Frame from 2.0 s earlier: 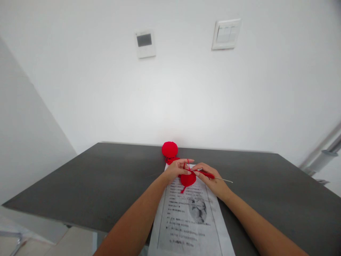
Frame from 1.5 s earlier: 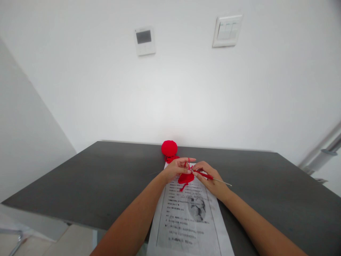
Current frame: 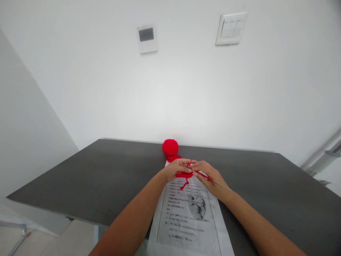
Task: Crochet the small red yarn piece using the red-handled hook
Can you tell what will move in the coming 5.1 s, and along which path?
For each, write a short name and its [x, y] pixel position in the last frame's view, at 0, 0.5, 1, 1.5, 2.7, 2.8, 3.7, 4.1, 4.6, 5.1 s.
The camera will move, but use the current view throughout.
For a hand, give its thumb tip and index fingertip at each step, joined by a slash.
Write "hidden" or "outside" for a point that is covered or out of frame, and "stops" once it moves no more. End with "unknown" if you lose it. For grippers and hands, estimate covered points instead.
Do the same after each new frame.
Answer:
red-handled crochet hook: [207, 177] [212, 175] [214, 171] [215, 170] [216, 171] [216, 171] [215, 171] stops
left hand: [192, 173]/[198, 163] [186, 168]/[191, 158] [185, 168]/[189, 161] [187, 167]/[185, 165] stops
right hand: [195, 174]/[191, 172] [199, 170]/[195, 169] [199, 167]/[196, 168] [200, 167]/[197, 168] [201, 165]/[198, 168] [201, 165]/[198, 168] [200, 167]/[197, 169] stops

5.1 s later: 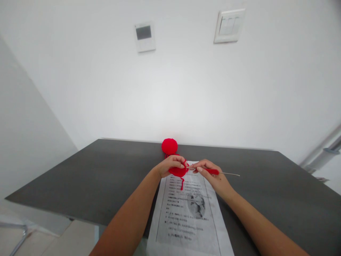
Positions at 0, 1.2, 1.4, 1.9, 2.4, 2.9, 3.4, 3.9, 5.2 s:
small red crocheted piece: [179, 171] [186, 176] [187, 174] [190, 175] [190, 176] [189, 172] [190, 169] stops
red-handled crochet hook: [212, 171] [204, 176] [205, 174] [207, 170] [206, 171] [211, 167] [216, 166] [218, 163] [220, 168]
left hand: [185, 168]/[185, 166] [193, 172]/[193, 159] [193, 172]/[193, 158] [196, 170]/[192, 155] [197, 172]/[193, 158] [194, 166]/[193, 157] [193, 164]/[192, 154] stops
right hand: [197, 168]/[194, 169] [194, 171]/[190, 170] [194, 170]/[189, 170] [196, 166]/[192, 165] [195, 169]/[192, 169] [197, 164]/[195, 164] [200, 161]/[198, 162] [204, 159]/[202, 161] [204, 163]/[201, 163]

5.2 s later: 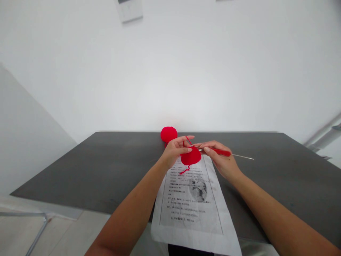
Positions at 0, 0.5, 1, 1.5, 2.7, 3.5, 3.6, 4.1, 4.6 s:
small red crocheted piece: [191, 156] [194, 158] [194, 159] [189, 159] [188, 159] [197, 162] stops
red-handled crochet hook: [222, 152] [220, 156] [222, 155] [224, 152] [226, 151] [223, 156] [223, 156] [225, 158] [224, 159]
left hand: [193, 150]/[194, 137] [194, 150]/[194, 137] [194, 151]/[195, 137] [193, 152]/[195, 139] [194, 152]/[196, 140] [197, 153]/[198, 139] [197, 153]/[198, 139] [197, 152]/[200, 139] [200, 153]/[200, 138]

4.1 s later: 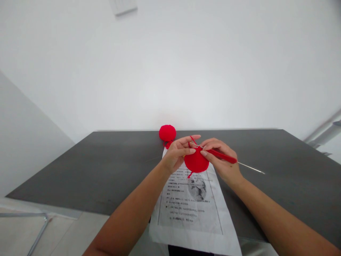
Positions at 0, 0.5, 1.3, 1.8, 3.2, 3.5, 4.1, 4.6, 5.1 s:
small red crocheted piece: [197, 161] [197, 161] [198, 162] [197, 161] [191, 159] [192, 157] [195, 156] [191, 153] [191, 152]
red-handled crochet hook: [225, 157] [223, 158] [225, 156] [228, 153] [233, 153] [229, 160] [219, 163] [214, 161] [209, 161]
left hand: [196, 151]/[199, 137] [198, 151]/[198, 136] [198, 152]/[200, 136] [198, 152]/[199, 135] [196, 152]/[198, 136] [193, 149]/[196, 135] [195, 150]/[195, 133] [194, 145]/[190, 129] [194, 143]/[190, 133]
right hand: [203, 151]/[204, 152] [202, 152]/[203, 153] [204, 152]/[208, 154] [207, 150]/[208, 150] [211, 149]/[209, 151] [207, 152]/[203, 155] [202, 154]/[200, 152] [201, 155]/[197, 151] [199, 154]/[194, 149]

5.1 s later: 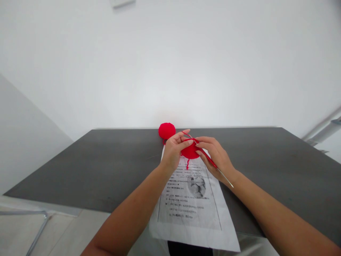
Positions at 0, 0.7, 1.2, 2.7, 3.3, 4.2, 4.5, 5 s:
small red crocheted piece: [191, 149] [185, 150] [183, 151] [186, 154] [190, 151] [186, 156] [183, 157] [177, 154]
red-handled crochet hook: [209, 159] [213, 155] [214, 152] [216, 151] [209, 157] [208, 157] [208, 157] [211, 158]
left hand: [194, 141]/[190, 131] [189, 143]/[187, 131] [187, 145]/[188, 136] [194, 148]/[194, 137] [196, 146]/[193, 134] [192, 153]/[196, 143] [192, 152]/[195, 143] [185, 151]/[189, 142]

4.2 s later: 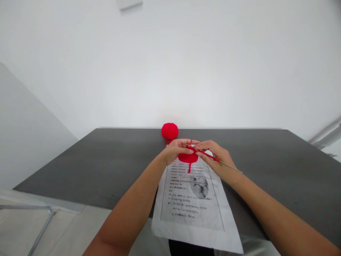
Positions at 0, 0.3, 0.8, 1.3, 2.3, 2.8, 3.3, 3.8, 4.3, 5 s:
small red crocheted piece: [189, 156] [186, 157] [180, 154] [178, 154] [181, 157] [187, 156] [191, 152] [189, 157] stops
red-handled crochet hook: [212, 157] [211, 158] [214, 159] [217, 155] [220, 151] [215, 158] [222, 151] [227, 150] [227, 152] [216, 156]
left hand: [195, 153]/[199, 144] [195, 153]/[198, 144] [188, 151]/[192, 143] [186, 152]/[191, 145] [188, 154]/[190, 148] [196, 153]/[197, 144] [192, 146]/[194, 142] [191, 150]/[195, 146] [193, 152]/[195, 148] [191, 150]/[197, 148]
right hand: [198, 153]/[196, 151] [198, 155]/[194, 152] [199, 156]/[195, 153] [201, 152]/[197, 151] [202, 150]/[200, 150] [200, 153]/[194, 149] [205, 145]/[200, 145] [208, 146]/[203, 149] [207, 148]/[204, 154] [201, 151]/[198, 155]

